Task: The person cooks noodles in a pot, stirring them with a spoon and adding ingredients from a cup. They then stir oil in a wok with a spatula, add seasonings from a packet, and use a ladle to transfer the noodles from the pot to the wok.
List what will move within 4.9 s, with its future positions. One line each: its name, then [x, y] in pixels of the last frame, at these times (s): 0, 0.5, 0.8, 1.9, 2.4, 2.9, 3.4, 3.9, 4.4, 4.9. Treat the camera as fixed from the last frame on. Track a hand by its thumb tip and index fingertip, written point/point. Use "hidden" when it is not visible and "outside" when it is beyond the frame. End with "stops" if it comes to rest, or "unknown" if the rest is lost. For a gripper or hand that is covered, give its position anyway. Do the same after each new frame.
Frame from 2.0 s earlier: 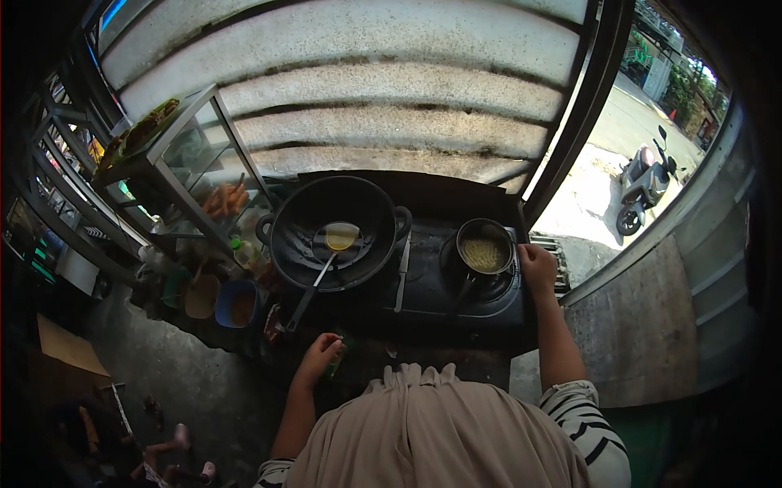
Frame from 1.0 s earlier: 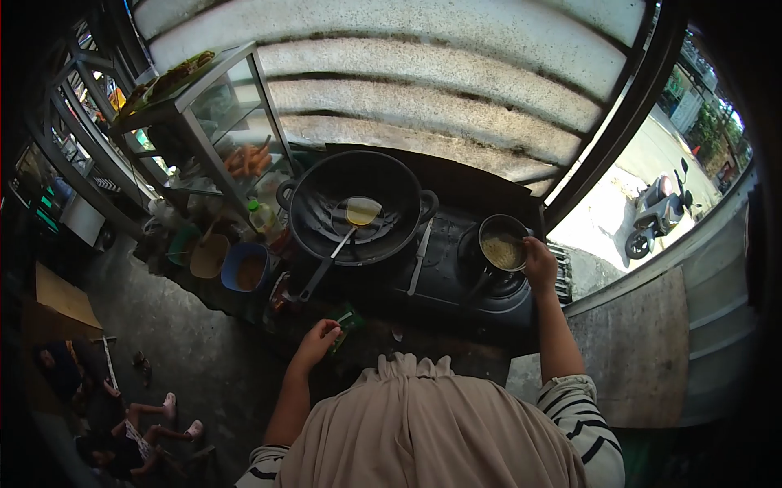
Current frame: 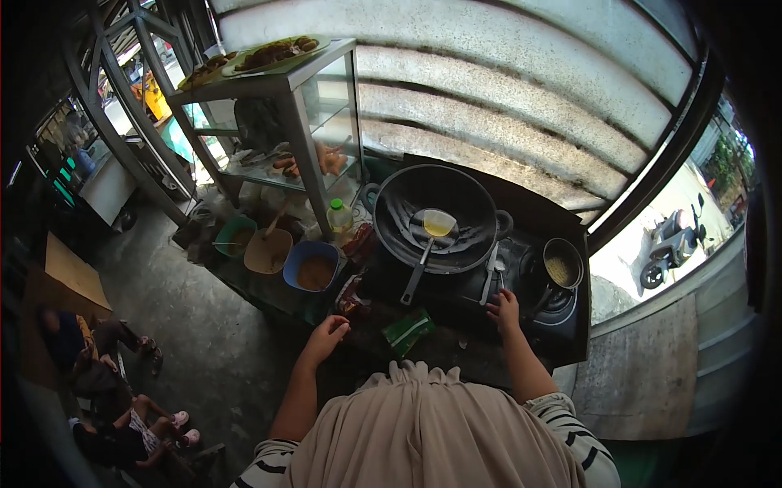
metal spatula with black handle: [425, 254] [425, 254] [425, 254] [425, 254] [425, 254] [425, 254] [425, 254] [425, 254] [443, 260] [484, 245]
metal spoon: [501, 278] [481, 278] stops
left hand: [347, 326]/[347, 323] [302, 319]/[305, 319] [273, 295]/[277, 299] [271, 234]/[275, 239] [268, 234]/[276, 235] [274, 242]/[281, 240] [283, 261]/[284, 253] [279, 279]/[282, 274] [272, 290]/[275, 284] [280, 285]/[284, 279]
right hand: [501, 294]/[500, 289] [472, 325]/[468, 326] [442, 352]/[441, 355] [460, 368]/[464, 362] [454, 360]/[456, 355] [452, 364]/[453, 360] [447, 363]/[449, 360] [418, 282]/[403, 283] [429, 291]/[430, 290] [472, 289]/[472, 291]

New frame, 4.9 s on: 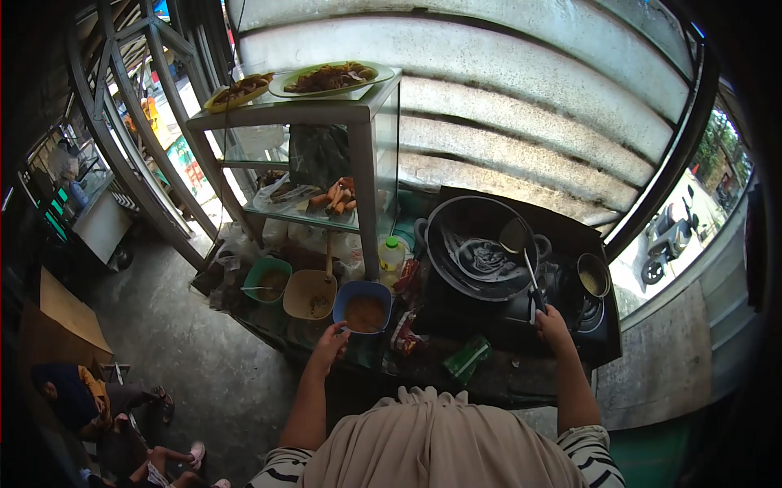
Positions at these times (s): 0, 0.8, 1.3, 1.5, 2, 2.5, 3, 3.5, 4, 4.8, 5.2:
metal spatula with black handle: [530, 268] [503, 265] [531, 278] [500, 287] [492, 266] [508, 264] [518, 262] [494, 269] [494, 274] [498, 282] [502, 283]
left hand: [348, 332]/[346, 325] [339, 336]/[337, 330] [338, 334]/[335, 328] [341, 334]/[339, 327] [331, 342]/[329, 335] [333, 339]/[332, 333] [336, 337]/[335, 331] [332, 340]/[330, 333] [342, 337]/[340, 330] [363, 334]/[361, 329] [409, 341]/[407, 337]
right hand: [536, 310]/[536, 312] [520, 299]/[520, 301] [545, 309]/[542, 300] [524, 309]/[524, 309] [510, 296]/[508, 293] [519, 301]/[516, 292] [528, 306]/[534, 281] [519, 321]/[516, 294] [510, 332]/[514, 304] [510, 338]/[517, 308] [520, 344]/[528, 311]

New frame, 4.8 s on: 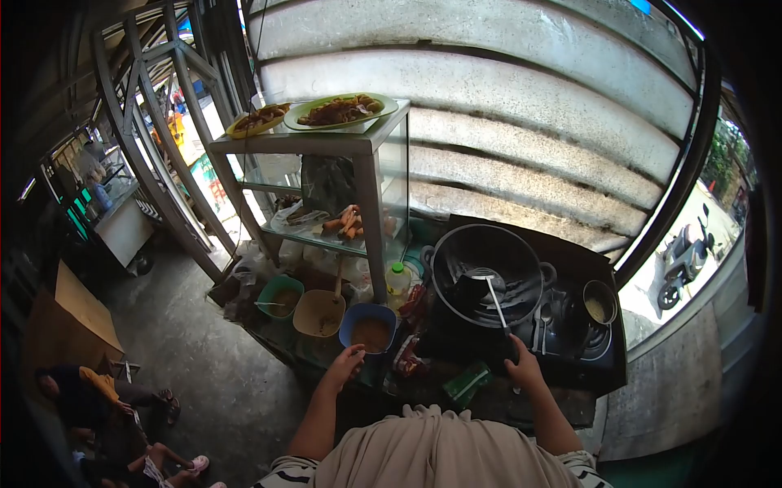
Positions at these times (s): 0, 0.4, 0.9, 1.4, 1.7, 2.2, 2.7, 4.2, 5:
metal spatula with black handle: [499, 309] [503, 309] [510, 316] [510, 316] [510, 316] [510, 316] [510, 316] [501, 313] [525, 293]
left hand: [363, 352]/[363, 347] [407, 362]/[406, 357] [515, 370]/[517, 371] [519, 372]/[517, 367] [520, 379]/[516, 376] [506, 371]/[512, 373] [517, 350]/[494, 341] [431, 366]/[431, 365] [362, 317]/[365, 316]
right hand: [507, 363]/[515, 334] [515, 370]/[527, 337] [598, 359]/[591, 347] [623, 356]/[618, 349] [619, 350]/[618, 338] [626, 360]/[625, 349] [638, 375]/[637, 367] [525, 380]/[517, 352] [541, 335]/[543, 313]

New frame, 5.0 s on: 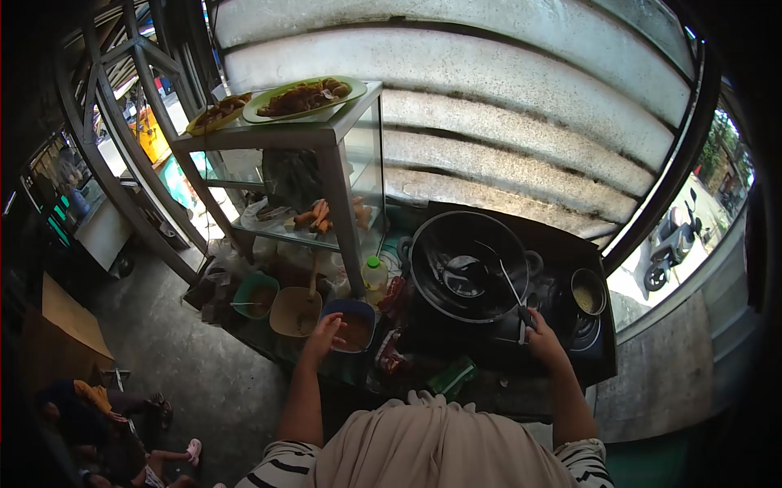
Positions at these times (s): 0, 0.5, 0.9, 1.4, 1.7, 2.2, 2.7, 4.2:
metal spatula with black handle: [511, 285] [476, 306] [480, 277] [515, 279] [526, 289] [478, 289] [485, 281] [506, 262]
left hand: [338, 320]/[341, 317] [316, 324]/[321, 319] [321, 319]/[327, 316] stops
right hand: [528, 331]/[530, 308] [496, 325]/[490, 320] [498, 314]/[496, 301] [534, 319]/[535, 299] [556, 304]/[551, 292] [498, 318]/[502, 304] [508, 314]/[511, 294] [529, 296]/[531, 278]

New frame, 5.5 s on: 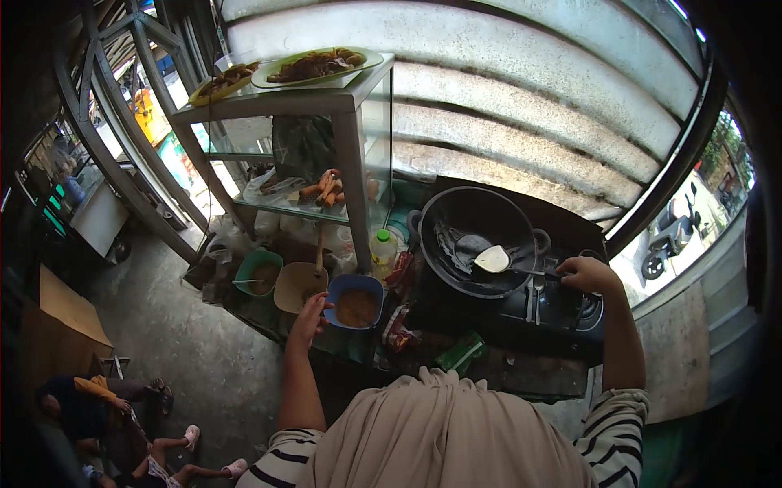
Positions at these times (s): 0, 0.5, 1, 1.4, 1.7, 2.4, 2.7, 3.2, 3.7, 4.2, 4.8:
metal spatula with black handle: [529, 272] [501, 253] [505, 257] [546, 254] [518, 280] [540, 231] [533, 267] [532, 281] [487, 256] [502, 241] [504, 244]
left hand: [320, 300]/[326, 295] [326, 298]/[332, 294] [327, 301]/[333, 297] [338, 308]/[343, 304] [331, 308]/[337, 305] [337, 319]/[343, 314] [333, 308]/[339, 304] [338, 312]/[345, 308] unknown
right hand: [564, 284]/[560, 273] [526, 280]/[528, 266] [552, 284]/[549, 266] [577, 279]/[576, 262] [552, 294]/[552, 282] [563, 275]/[563, 255] [579, 289]/[574, 272] [566, 297]/[564, 285] [508, 290]/[513, 279] [529, 277]/[532, 262] [543, 292]/[534, 276]

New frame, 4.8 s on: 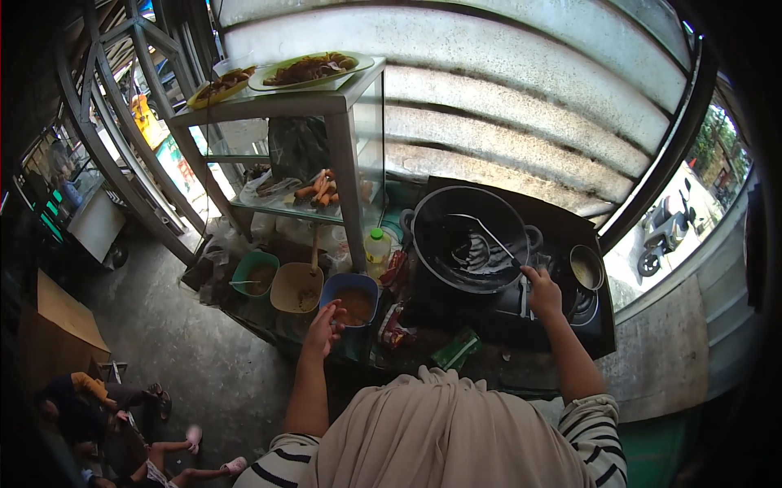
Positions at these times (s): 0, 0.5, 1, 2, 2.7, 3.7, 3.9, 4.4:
metal spatula with black handle: [496, 240] [483, 257] [483, 259] stops
metal spoon: [532, 310] [532, 310] [532, 310] [532, 310] [532, 310] [545, 286] [559, 287] [588, 281]
kitchen knife: [524, 294] [524, 294] [524, 294] [524, 294] [524, 294] [543, 276] [557, 280] [557, 280]
left hand: [331, 307]/[338, 303] [333, 307]/[339, 303] [339, 308]/[345, 303] [415, 305]/[416, 303] [548, 323]/[547, 310] [547, 313]/[540, 310] [564, 312]/[556, 312] [598, 311]/[591, 309]
right hand: [535, 285]/[526, 269] [518, 313]/[509, 293] [512, 313]/[514, 295] [587, 325]/[590, 316] [631, 337]/[634, 328] [628, 320]/[628, 312] [626, 311]/[626, 304] [601, 310]/[595, 312]

